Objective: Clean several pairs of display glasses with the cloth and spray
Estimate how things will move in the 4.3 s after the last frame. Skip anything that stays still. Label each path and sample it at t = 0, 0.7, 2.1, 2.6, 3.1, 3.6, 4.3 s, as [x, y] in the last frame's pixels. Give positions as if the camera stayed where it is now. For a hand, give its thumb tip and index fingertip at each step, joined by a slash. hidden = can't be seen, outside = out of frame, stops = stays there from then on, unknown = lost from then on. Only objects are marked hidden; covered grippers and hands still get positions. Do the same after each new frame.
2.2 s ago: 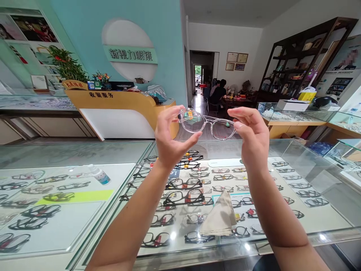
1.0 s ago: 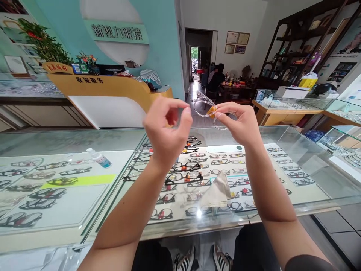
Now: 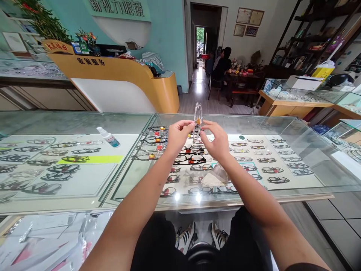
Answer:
clear-framed glasses: [197, 123] [192, 141] stops
black-framed glasses: hidden [192, 135] [192, 135] [191, 133] [201, 117] [206, 119] [202, 124]
left hand: [195, 123]/[195, 124] [188, 138]/[189, 139] [189, 138]/[190, 143] [189, 139]/[194, 139] [196, 131]/[202, 121] [202, 130]/[204, 124] [203, 127]/[200, 128]
right hand: [202, 131]/[201, 132] [212, 122]/[226, 134] [209, 127]/[221, 136] [208, 128]/[220, 137] [204, 130]/[206, 132] [205, 127]/[207, 130] [202, 131]/[207, 133]

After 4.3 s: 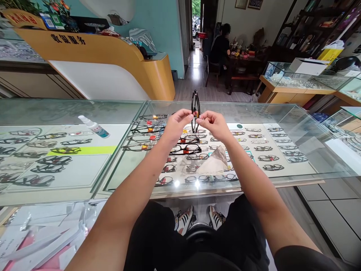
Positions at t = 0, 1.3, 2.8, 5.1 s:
black-framed glasses: [195, 112] [192, 111] [179, 103] [206, 107]
small white spray bottle: [95, 127] [95, 127] [95, 127] [94, 103]
left hand: [196, 116]/[193, 116] [193, 114]/[187, 116] [181, 106]/[177, 107] [106, 94]/[108, 96]
right hand: [195, 119]/[201, 122] [212, 107]/[217, 101] [210, 112]/[212, 101] [198, 118]/[197, 114]

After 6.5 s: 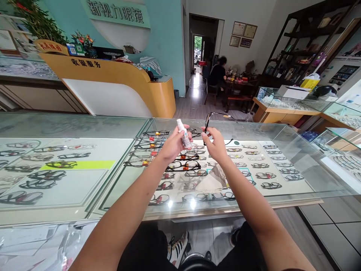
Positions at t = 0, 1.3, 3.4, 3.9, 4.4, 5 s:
black-framed glasses: [210, 126] [196, 138] [210, 129] [211, 129] [224, 122] [222, 123]
small white spray bottle: [184, 135] [177, 137] [106, 128] [108, 134] [110, 141] [110, 141]
left hand: [188, 129]/[189, 128] [170, 120]/[181, 142] [123, 129]/[121, 123] unknown
right hand: [203, 133]/[200, 129] [196, 139]/[191, 144] [212, 128]/[205, 130] [212, 128]/[205, 130] [225, 120]/[216, 123] [224, 120]/[213, 124]

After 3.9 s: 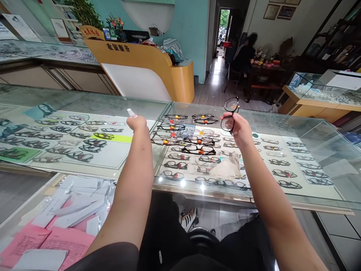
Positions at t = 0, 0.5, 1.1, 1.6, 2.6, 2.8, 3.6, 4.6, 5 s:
black-framed glasses: [230, 114] [246, 109] [243, 110] [244, 109] [242, 110] [234, 113] [212, 125] stops
beige cleaning cloth: [227, 167] [227, 167] [233, 163] [223, 139] [203, 141] [203, 132] [202, 120] [207, 122] [210, 123]
right hand: [233, 113]/[224, 115] [248, 105]/[237, 109] [247, 105]/[233, 110] [249, 104]/[235, 110] [244, 106]/[233, 111] [235, 112]/[225, 116] [211, 126]/[205, 132] [209, 128]/[204, 136] [210, 128]/[205, 136]

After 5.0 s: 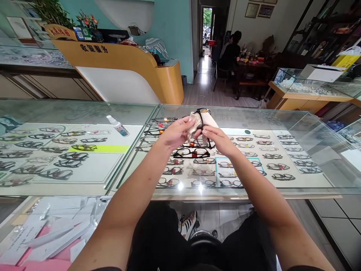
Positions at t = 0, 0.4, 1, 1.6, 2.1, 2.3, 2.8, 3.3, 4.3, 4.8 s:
black-framed glasses: [202, 128] [202, 129] [202, 129] [199, 128] [203, 128] [201, 129] [204, 128] [204, 129] [210, 123] [197, 138]
beige cleaning cloth: [200, 124] [200, 124] [200, 124] [198, 125] [201, 121] [199, 125] [201, 122] [199, 124] [189, 121] [175, 147]
left hand: [198, 119]/[198, 124] [198, 127]/[198, 122] [200, 124]/[197, 127] [200, 119]/[196, 122] [202, 125]/[199, 122] [204, 124]/[197, 125] [203, 126]/[200, 124] [198, 117]/[197, 123] [189, 108]/[193, 116] [186, 130]/[182, 137]
right hand: [201, 130]/[197, 139] [201, 130]/[195, 140] [202, 130]/[196, 139] [197, 134]/[193, 141] [204, 128]/[197, 136] [199, 133]/[194, 142] [204, 130]/[196, 139] [203, 130]/[197, 140] [211, 124]/[201, 131] [198, 146]/[198, 144]

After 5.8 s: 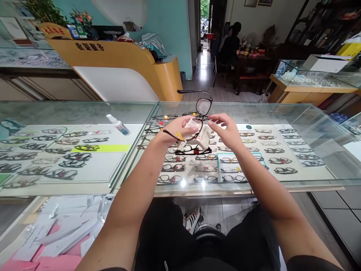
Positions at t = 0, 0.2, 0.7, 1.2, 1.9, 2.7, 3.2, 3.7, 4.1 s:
black-framed glasses: [201, 117] [208, 120] [210, 121] [208, 121] [210, 121] [203, 115] [209, 119] [207, 120] [205, 117]
beige cleaning cloth: [199, 134] [204, 136] [208, 139] [203, 135] [206, 136] [201, 129] [206, 139] stops
left hand: [202, 130]/[201, 124] [208, 135]/[207, 125] [208, 131]/[206, 135] [206, 131]/[202, 121] [212, 131]/[210, 129] [206, 123]/[203, 121] [210, 129]/[210, 129] [209, 125]/[208, 125] [206, 122]/[207, 123]

